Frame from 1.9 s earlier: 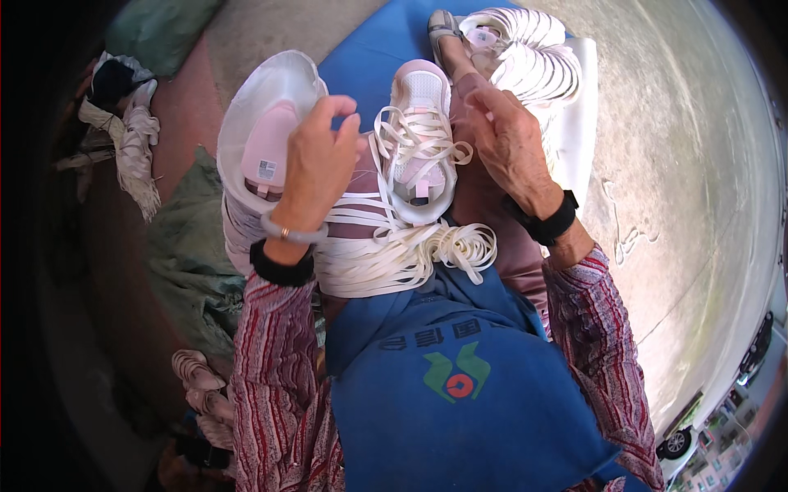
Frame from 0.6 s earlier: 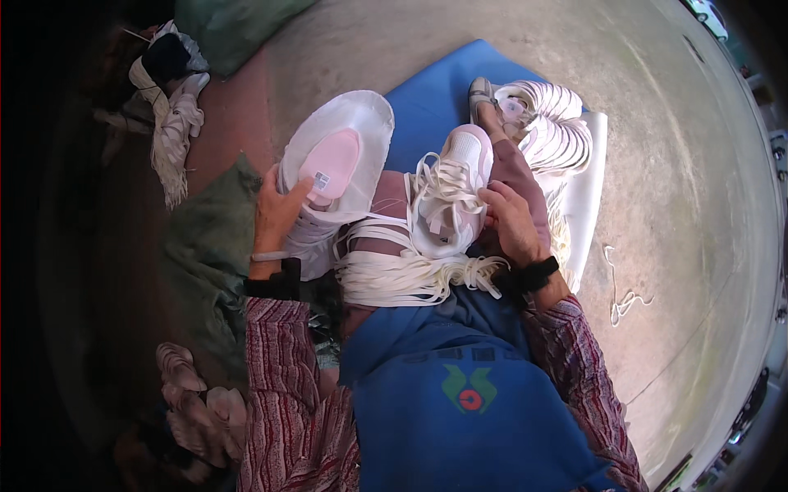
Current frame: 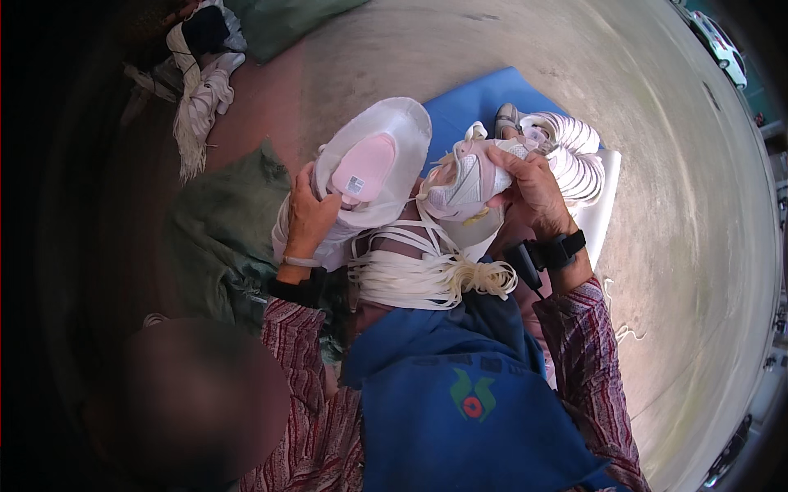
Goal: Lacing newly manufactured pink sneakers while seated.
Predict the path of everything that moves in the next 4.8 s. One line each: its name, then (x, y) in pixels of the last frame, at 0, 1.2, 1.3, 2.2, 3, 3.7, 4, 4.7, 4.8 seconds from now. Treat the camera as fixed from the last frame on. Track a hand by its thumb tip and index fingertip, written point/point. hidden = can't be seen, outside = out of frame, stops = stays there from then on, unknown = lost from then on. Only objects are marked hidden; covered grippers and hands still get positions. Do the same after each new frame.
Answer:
laced pink sneaker upper: (470, 178) (315, 152) (310, 155) (219, 226) (240, 213) hidden hidden hidden hidden
stack of laced pink sneaker uppers: (361, 178) (315, 184) (310, 179) (248, 211) (268, 205) (294, 255) (290, 251) (309, 271) (309, 273)
bundle of white shoelaces: (425, 279) (386, 284) (385, 286) (389, 338) stops
left hand: (332, 192)/(310, 164) (319, 211)/(280, 175) (331, 227)/(305, 188) (278, 266)/(279, 249) (283, 246)/(283, 243) (309, 302)/(317, 291) (298, 274)/(299, 245) (323, 230)/(312, 225) (331, 241)/(322, 237)
right hand: (491, 147)/(476, 160) (413, 290)/(420, 256) (412, 304)/(417, 264) (442, 309)/(435, 291) (386, 179)/(385, 163) (366, 187)/(353, 166) (368, 185)/(358, 164) (363, 189)/(358, 167) (356, 190)/(348, 166)

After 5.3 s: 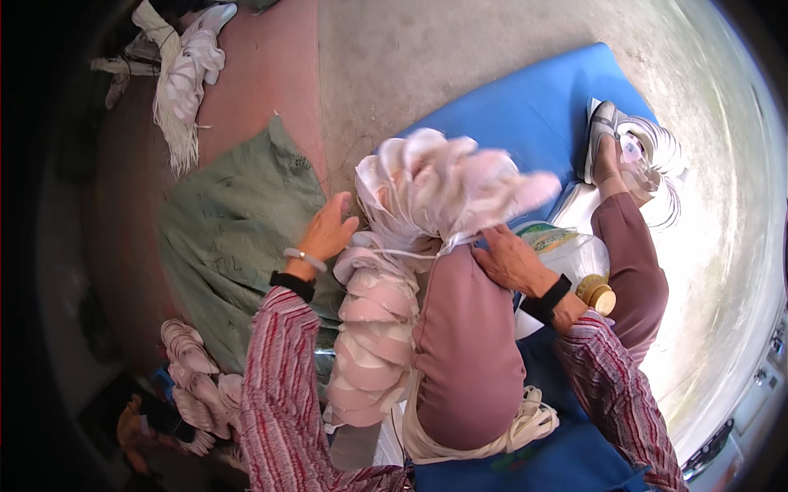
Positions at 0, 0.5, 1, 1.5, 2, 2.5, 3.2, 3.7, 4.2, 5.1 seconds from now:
stack of unlaced pink sneaker uppers: (443, 191) (418, 180) (437, 190) (467, 193) (511, 150) (594, 194) (666, 302) (662, 309) (618, 292) (638, 316)
left hand: (358, 225)/(351, 201) (363, 205)/(369, 204) (368, 196)/(375, 207) (371, 204)/(359, 184) (174, 285)/(105, 193) unknown
right hand: (479, 253)/(482, 225) (472, 249)/(477, 214) (454, 263)/(468, 218) (471, 246)/(472, 229) (580, 263)/(556, 224) (651, 242)/(600, 209) (651, 267)/(636, 245) (654, 261)/(636, 242) (608, 245)/(597, 241) (649, 373)/(678, 300)

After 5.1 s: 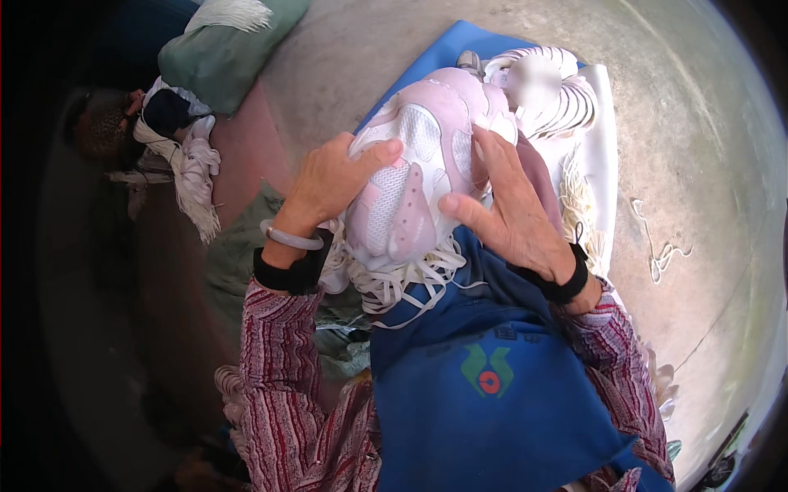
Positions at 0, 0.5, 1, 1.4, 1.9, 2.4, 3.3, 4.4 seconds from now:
stack of unlaced pink sneaker uppers: (419, 166) (420, 175) (422, 167) (430, 170) (429, 175) (438, 175) (445, 185) (445, 185)
bundle of white shoelaces: (406, 277) (406, 277) (414, 280) (439, 296) (390, 303) (390, 303) (397, 295) (248, 347)
left hand: (390, 143)/(357, 156) (375, 169)/(374, 175) (368, 242)/(370, 226) (431, 294)/(414, 301) (354, 246)/(348, 223) (406, 198)/(387, 171) (389, 303)/(380, 280) (174, 391)/(198, 404)
right hand: (446, 203)/(480, 133) (450, 159)/(475, 120) (436, 242)/(403, 196) (475, 210)/(426, 192) (472, 227)/(425, 209) (459, 237)/(421, 213) (462, 318)/(450, 285) (416, 312)/(390, 271)

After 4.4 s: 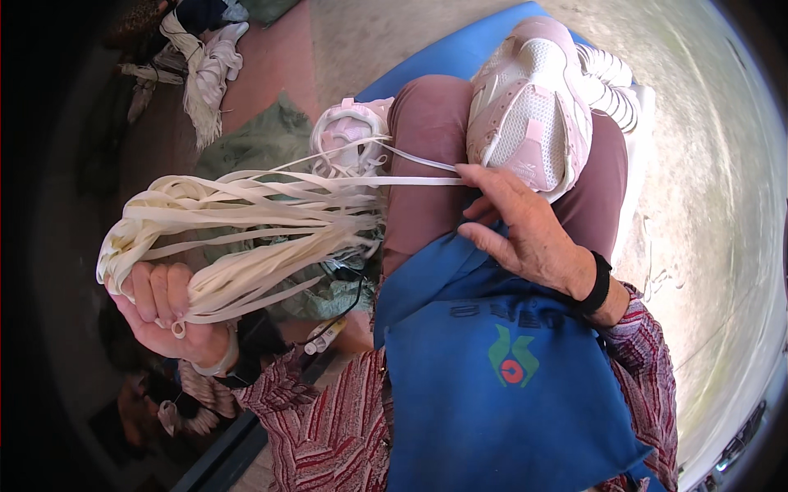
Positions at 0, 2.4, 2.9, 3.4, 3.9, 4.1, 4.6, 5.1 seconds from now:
stack of laced pink sneaker uppers: (351, 139) (351, 139) (351, 139) (376, 132) (378, 130) (360, 115) (396, 126) (402, 128)
stack of unlaced pink sneaker uppers: (532, 111) (532, 111) (532, 111) (513, 94) (504, 86) (502, 80) (514, 84) (516, 87)
bundle of white shoelaces: (228, 240) (297, 307) (468, 240) (425, 242) stops
left hand: (114, 279)/(139, 304) (255, 303)/(275, 263) (568, 314)/(579, 275) (352, 129)/(358, 104) (342, 149)/(346, 130) (380, 118)/(379, 101) (407, 142)/(398, 148) (409, 150)/(406, 151)
right hand: (468, 235)/(458, 172) (425, 250)/(404, 200) (599, 230)/(594, 240) (446, 181)/(421, 148) (453, 186)/(434, 160) stops

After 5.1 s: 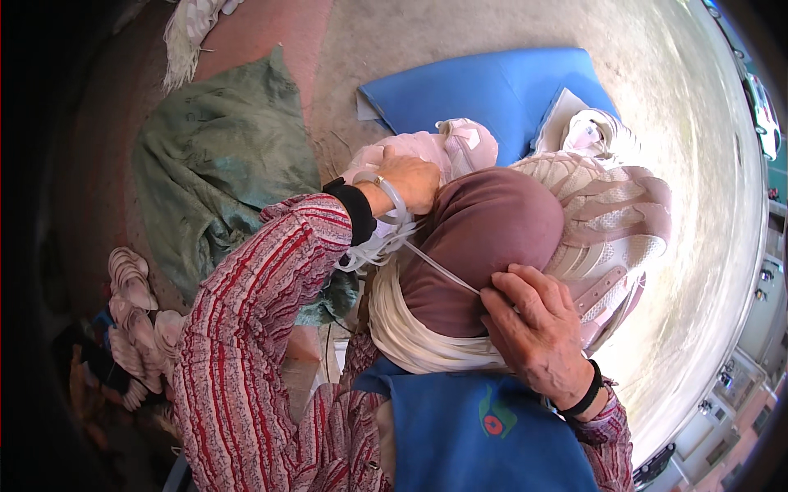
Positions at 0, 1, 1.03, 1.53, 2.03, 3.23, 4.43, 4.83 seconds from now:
stack of laced pink sneaker uppers: (412, 157) (420, 157) (419, 157) (394, 197) (400, 190) (400, 190) (400, 190) (413, 197)
stack of unlaced pink sneaker uppers: (603, 240) (610, 252) (609, 251) (609, 252) (604, 246) (580, 223) stops
single white shoelace: hidden hidden hidden hidden (403, 104) outside (472, 146) (434, 138)
left hand: (421, 201)/(415, 198) (418, 200)/(411, 192) (419, 197)/(412, 189) (433, 185)/(420, 188) (441, 40)/(420, 56) outside (475, 191)/(487, 185) (436, 194)/(462, 166)
right hand: (497, 323)/(491, 293) (492, 312)/(489, 289) (492, 312)/(489, 290) (500, 309)/(498, 286) (504, 307)/(499, 286) (542, 348)/(532, 324) (553, 348)/(537, 326) (552, 356)/(543, 330)

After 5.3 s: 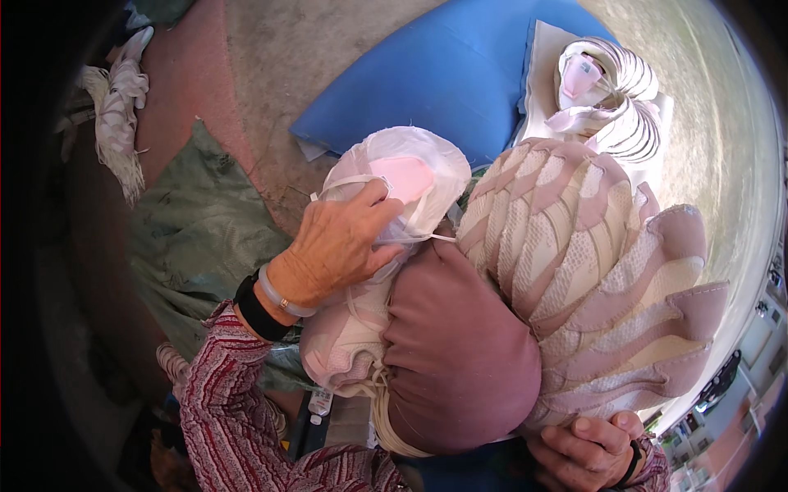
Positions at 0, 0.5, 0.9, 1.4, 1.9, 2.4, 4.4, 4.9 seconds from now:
stack of laced pink sneaker uppers: (369, 264) (377, 258) (375, 260) (380, 248) (391, 250) (376, 259) (351, 320) (351, 320)
stack of unlaced pink sneaker uppers: (585, 277) (589, 275) (590, 277) (592, 283) (602, 301) (591, 298) (589, 360) (589, 360)
single white shoelace: (351, 182) (379, 158) (376, 172) (368, 215) (376, 175) hidden hidden hidden
left hand: (390, 249)/(401, 209) (390, 204)/(405, 174) (394, 228)/(414, 204) (384, 249)/(376, 238) (379, 231)/(379, 217) (401, 229)/(406, 219) unknown
right hand: (548, 467)/(536, 443) (547, 468)/(535, 441) (544, 466)/(531, 443) (550, 461)/(533, 443) (613, 487)/(617, 471) (626, 418)/(671, 362) (620, 385)/(658, 375) (666, 458)/(694, 448)

